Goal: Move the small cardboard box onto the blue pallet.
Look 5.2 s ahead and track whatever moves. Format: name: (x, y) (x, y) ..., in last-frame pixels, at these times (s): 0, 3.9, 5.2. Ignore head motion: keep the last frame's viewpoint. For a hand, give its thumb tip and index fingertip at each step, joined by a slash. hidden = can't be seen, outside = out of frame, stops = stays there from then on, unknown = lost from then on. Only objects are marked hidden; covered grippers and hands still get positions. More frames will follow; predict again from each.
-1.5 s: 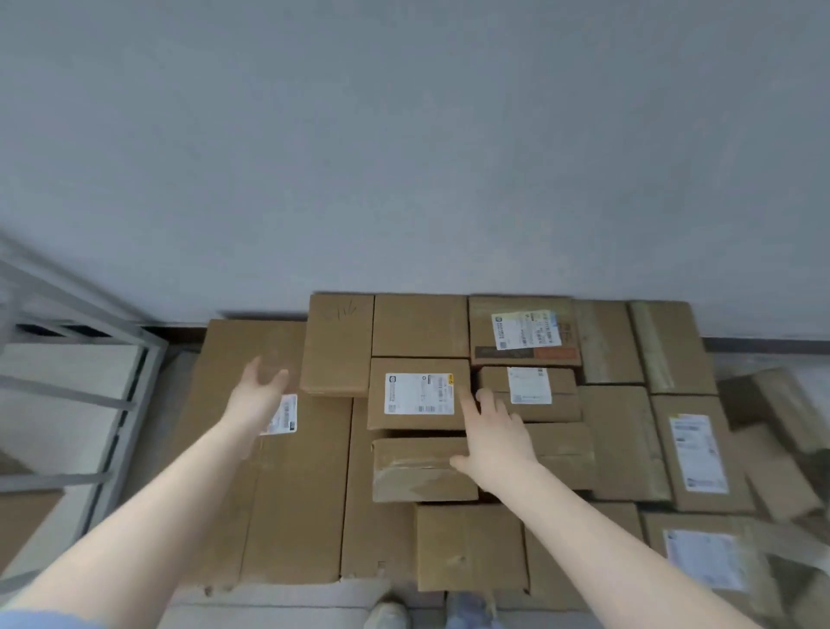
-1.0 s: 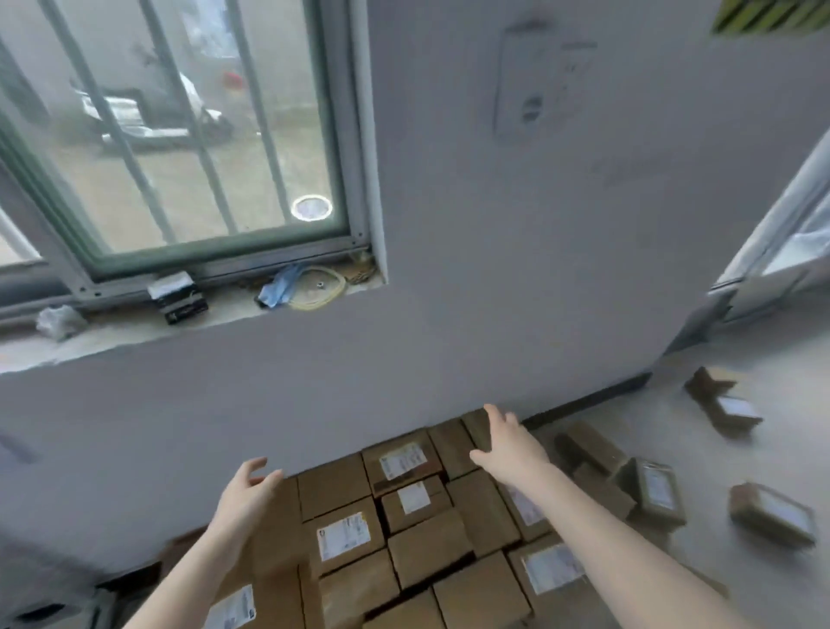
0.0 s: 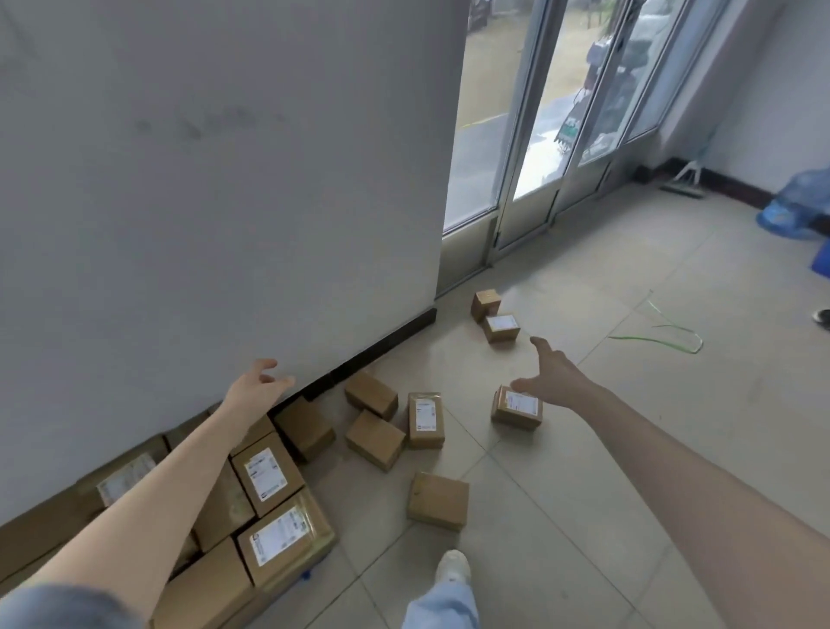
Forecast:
cardboard box with yellow-green tape and torn flap: (437, 501) hidden outside
oblong cardboard box with yellow-cornered shipping label: (517, 407) hidden outside

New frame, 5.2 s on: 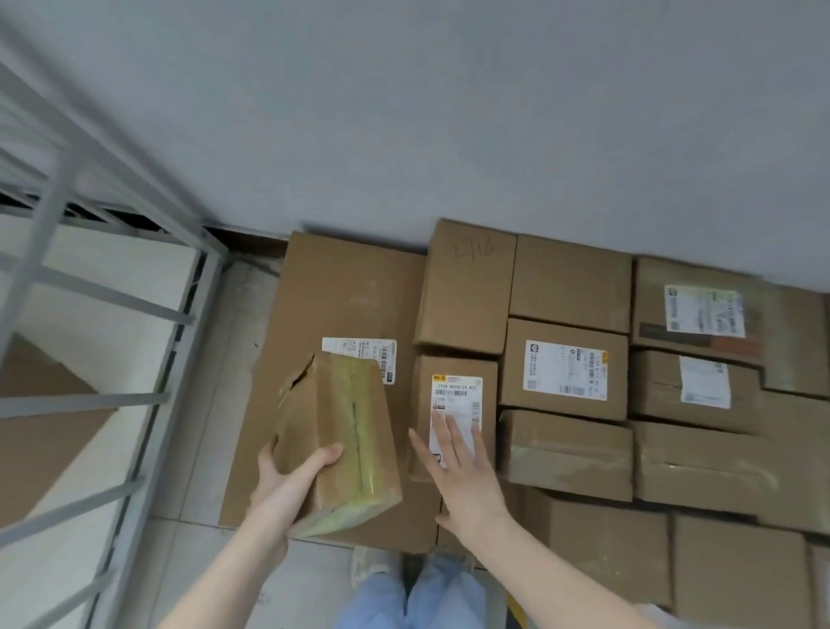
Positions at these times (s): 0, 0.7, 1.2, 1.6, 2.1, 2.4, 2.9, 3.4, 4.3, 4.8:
cardboard box with yellow-green tape and torn flap: (337, 441) (378, 279) stops
left hand: (337, 440)/(275, 430) (421, 295)/(356, 260) (349, 348)/(314, 309) (91, 465)/(116, 332) unknown
right hand: (434, 504)/(418, 423) (445, 461)/(474, 391) (491, 471)/(526, 401) outside unknown

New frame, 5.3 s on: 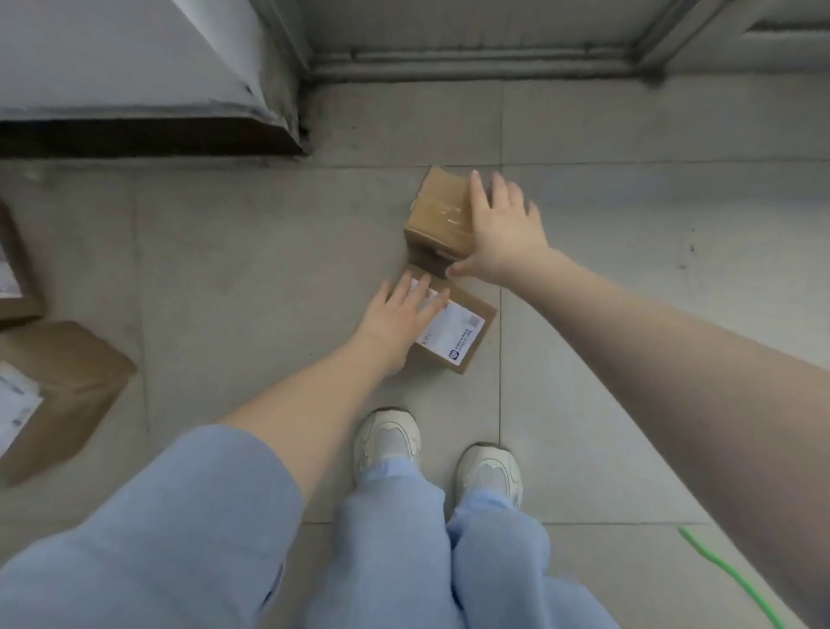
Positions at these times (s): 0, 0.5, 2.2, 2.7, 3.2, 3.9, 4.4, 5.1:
small flat cardboard box with large white label: (447, 324) (455, 348) hidden hidden hidden hidden outside outside
small cube-shaped cardboard box: (444, 218) (501, 210) hidden hidden hidden hidden outside outside
left hand: (393, 346)/(441, 281) (422, 364)/(449, 295) unknown
right hand: (448, 267)/(481, 164) (502, 242)/(549, 148) unknown

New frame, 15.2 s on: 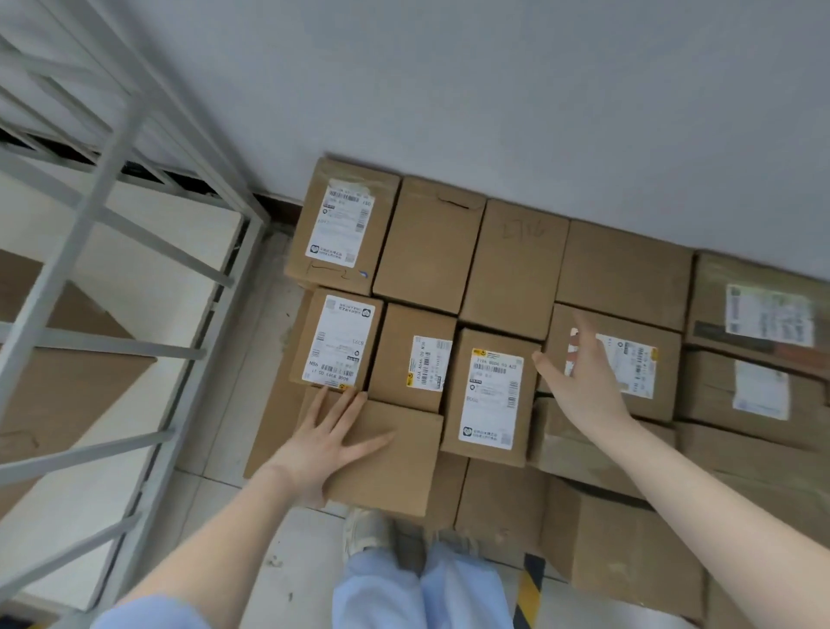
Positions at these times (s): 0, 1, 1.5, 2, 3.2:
plain cardboard box with taped side: (376, 454) outside hidden hidden hidden
left hand: (322, 490)/(395, 423) outside unknown
right hand: (534, 352)/(574, 309) outside unknown

